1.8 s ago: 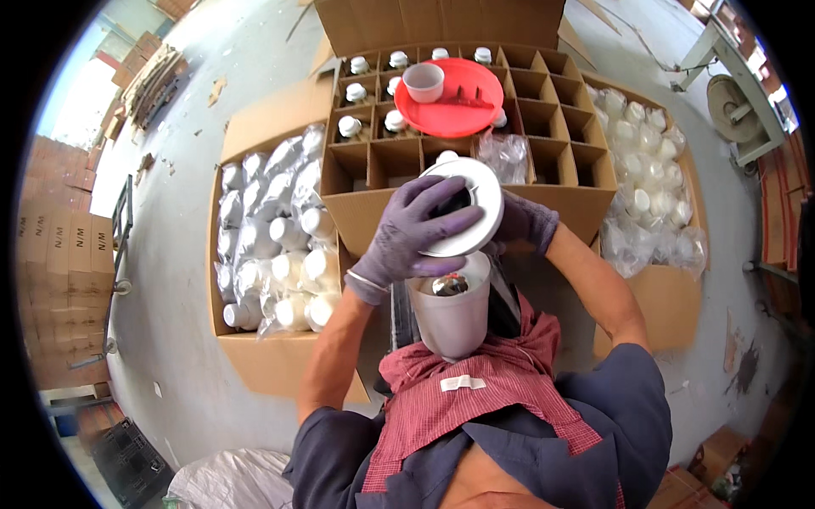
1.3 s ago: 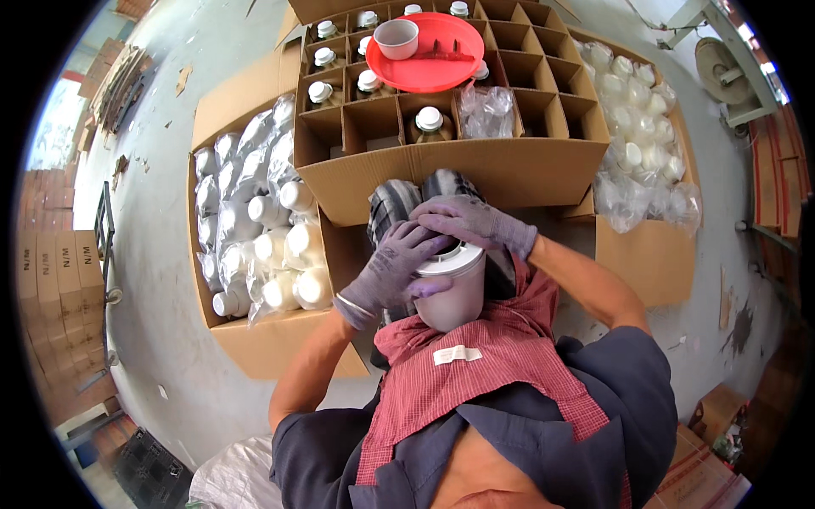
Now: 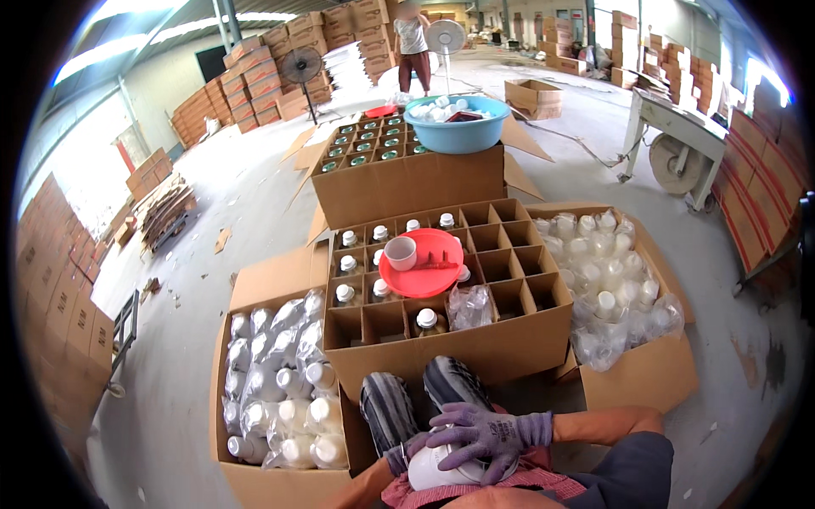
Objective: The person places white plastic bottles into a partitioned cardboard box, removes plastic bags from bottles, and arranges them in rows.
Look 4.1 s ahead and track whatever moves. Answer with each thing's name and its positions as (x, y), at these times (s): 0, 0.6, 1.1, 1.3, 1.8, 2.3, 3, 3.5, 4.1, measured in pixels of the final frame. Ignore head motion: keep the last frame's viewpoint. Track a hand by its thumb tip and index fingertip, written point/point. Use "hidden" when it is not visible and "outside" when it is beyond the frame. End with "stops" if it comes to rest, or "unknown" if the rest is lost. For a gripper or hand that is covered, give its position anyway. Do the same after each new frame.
pale lavender thermos body with handle: (443, 471) (459, 382) (426, 392) (433, 368) (340, 352) (335, 309) (364, 309) (363, 313) (381, 402)
pale lavender thermos base with black plug: (448, 443) (508, 370) (471, 364) (463, 336) (321, 306) (298, 294) (329, 280) (327, 284) (393, 367)
pale lavender thermos cup lid: (401, 253) (401, 253) (401, 253) (401, 253) (396, 252) (388, 322) (419, 354) (419, 358) (356, 446)
left hand: (457, 440)/(463, 432) (436, 389)/(444, 370) (400, 375)/(410, 366) (389, 362)/(396, 350) (327, 381)/(328, 366) (336, 342)/(344, 322) (383, 350)/(382, 334) (387, 354)/(376, 338) (346, 393)/(348, 388)
right hand: (480, 484)/(443, 464) (480, 356)/(469, 347) (462, 350)/(442, 318) (456, 341)/(440, 309) (403, 269)/(409, 245) (404, 347)/(392, 322) (424, 377)/(427, 353) (443, 357)/(439, 334) (435, 271)/(434, 257)

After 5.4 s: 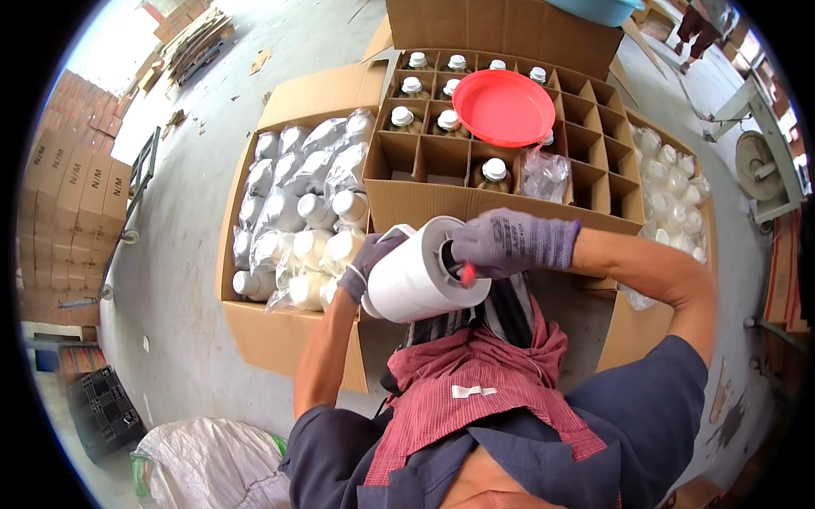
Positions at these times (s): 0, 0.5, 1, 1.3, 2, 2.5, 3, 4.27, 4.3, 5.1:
pale lavender thermos body with handle: (414, 277) (409, 247) (413, 238) (413, 241) (479, 306) (483, 323) stops
pale lavender thermos base with black plug: (455, 261) (457, 256) (452, 234) (456, 235) hidden hidden hidden hidden hidden hidden
pale lavender thermos cup lid: (371, 303) hidden hidden hidden (482, 230) (492, 264) stops
red two-pronged wrench: (467, 272) (527, 236) (504, 256) (493, 271) (523, 106) (517, 121) stops
clear plastic bag: hidden hidden hidden hidden hidden (244, 253) (245, 255) (428, 151) (425, 150) (489, 253)
left hand: (407, 243)/(411, 237) (356, 204)/(359, 204) (368, 205)/(378, 218) (367, 209)/(377, 221) (490, 296)/(514, 283) (266, 252)/(250, 256) (251, 248)/(234, 257) (391, 242)/(366, 165) (412, 243)/(382, 166) (421, 336)/(432, 328)
right hand: (466, 270)/(465, 260) (507, 216)/(503, 228) (496, 247)/(487, 249) (486, 249)/(477, 242) (530, 114)/(524, 103) (532, 198)/(524, 183) (547, 215)/(539, 202) (472, 73)/(463, 83) (475, 71)/(464, 80) (526, 319)/(534, 313)

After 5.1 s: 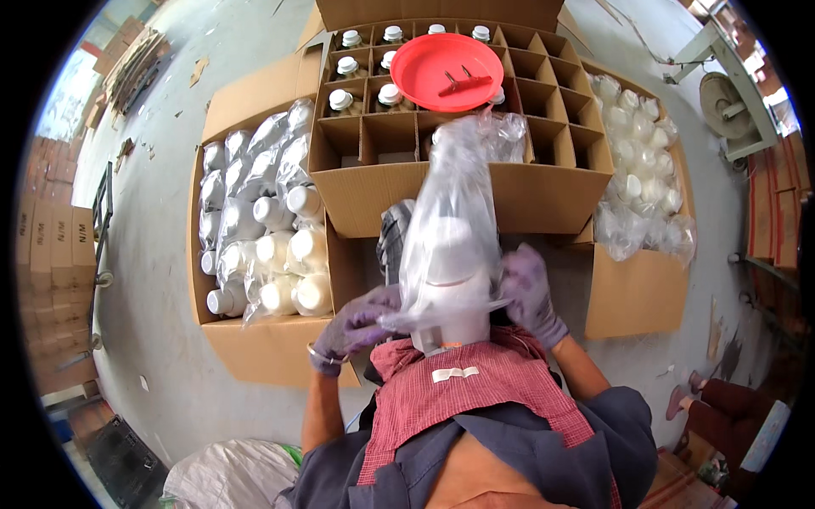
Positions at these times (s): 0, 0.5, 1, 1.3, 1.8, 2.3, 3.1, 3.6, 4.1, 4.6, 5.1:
pale lavender thermos body with handle: (451, 309) (440, 307) (476, 222) (522, 143) (554, 119) (631, 171) (636, 191) stops
pale lavender thermos cup lid: (450, 249) (424, 245) (421, 195) (453, 83) (505, 60) (641, 149) hidden hidden hidden hidden hidden
clear plastic bag: (451, 229) (429, 278) (474, 219) (518, 142) (549, 117) (630, 171) (636, 191) stops
cream thermos body with handle: hidden hidden (637, 194) (637, 194) (615, 192) (715, 209) (572, 127) (455, 245) (463, 280) (454, 290) (436, 275)
cream thermos cup lid: hidden hidden (641, 187) (641, 187) (621, 186) (711, 268) (626, 209) (467, 65) (432, 68) stops
cream thermos base with black plug: hidden hidden hidden hidden hidden (722, 169) (579, 69) (449, 206) (466, 233) (451, 236) (403, 151)
left hand: (393, 329)/(405, 318) (404, 310)/(397, 297) (412, 271)/(426, 243) (495, 176)/(492, 169) (532, 141)/(532, 128) (626, 183)/(619, 185) (499, 79)/(522, 84) (408, 186)/(423, 194) (392, 234)/(422, 238) (440, 264)/(448, 212) (397, 185)/(396, 156)
right hand: (502, 291)/(509, 284) (497, 346)/(491, 341) (591, 250)/(575, 237) (659, 192)/(657, 185) (625, 199)/(627, 174) (701, 263)/(720, 276) (602, 227)/(641, 205) (467, 82)/(476, 37) (508, 262)/(501, 245) (474, 263)/(456, 220) (429, 175)/(426, 135)

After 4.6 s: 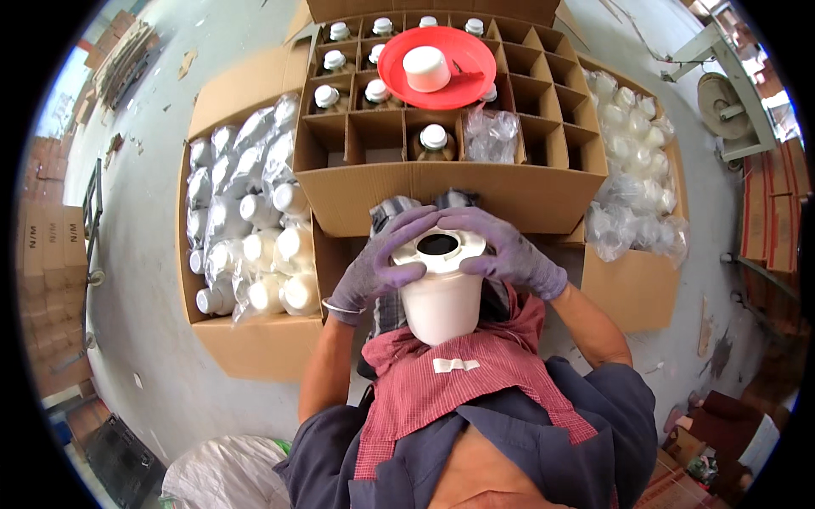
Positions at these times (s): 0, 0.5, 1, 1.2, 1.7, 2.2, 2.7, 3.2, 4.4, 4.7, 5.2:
cream thermos body with handle: (441, 296) (423, 281) (423, 281) (423, 281) (423, 281) (423, 281) (423, 281) (442, 288) (397, 274) (380, 235) (441, 280)
cream thermos base with black plug: (438, 246) (388, 159) (399, 148) (410, 142) (459, 127) (474, 49) (474, 49) (474, 49) (474, 49) (474, 49) (468, 53)
silver glass liner with white stopper: (434, 144) (434, 144) (434, 144) (434, 144) (434, 144) (431, 147) (397, 138) (379, 196) (429, 233) (433, 240) (439, 251)
left hand: (427, 270)/(436, 216) (383, 191)/(383, 159) (419, 215)/(405, 155) (429, 198)/(412, 144) (431, 225)/(464, 205) (418, 204)/(429, 188) (393, 177)/(393, 153) (348, 196)/(344, 132) (369, 269)/(368, 239) (333, 224)/(340, 191) (459, 264)/(434, 257)
right hand: (461, 271)/(444, 225) (417, 180)/(413, 139) (420, 175)/(415, 126) (420, 166)/(425, 118) (466, 94)/(468, 78) (433, 157)/(435, 132) (430, 148)/(438, 107) (460, 245)/(466, 201) (411, 302)/(421, 177) (444, 293)/(451, 238) (469, 57)/(447, 36)

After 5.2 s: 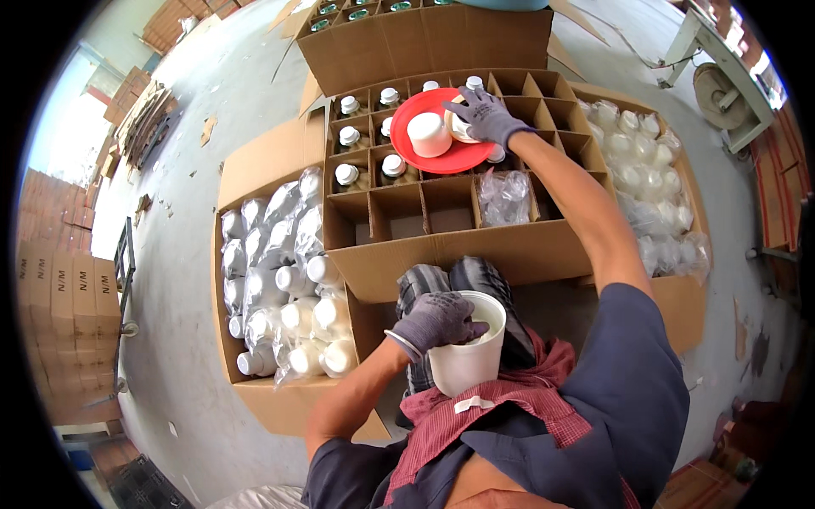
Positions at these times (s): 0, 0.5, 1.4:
cream thermos base with black plug: (466, 120) (443, 184) (477, 315)
left hand: (483, 327)/(460, 322) (429, 191)/(454, 168) (461, 346)/(479, 306)
right hand: (468, 121)/(445, 103) (452, 192)/(452, 145) (485, 255)/(470, 257)

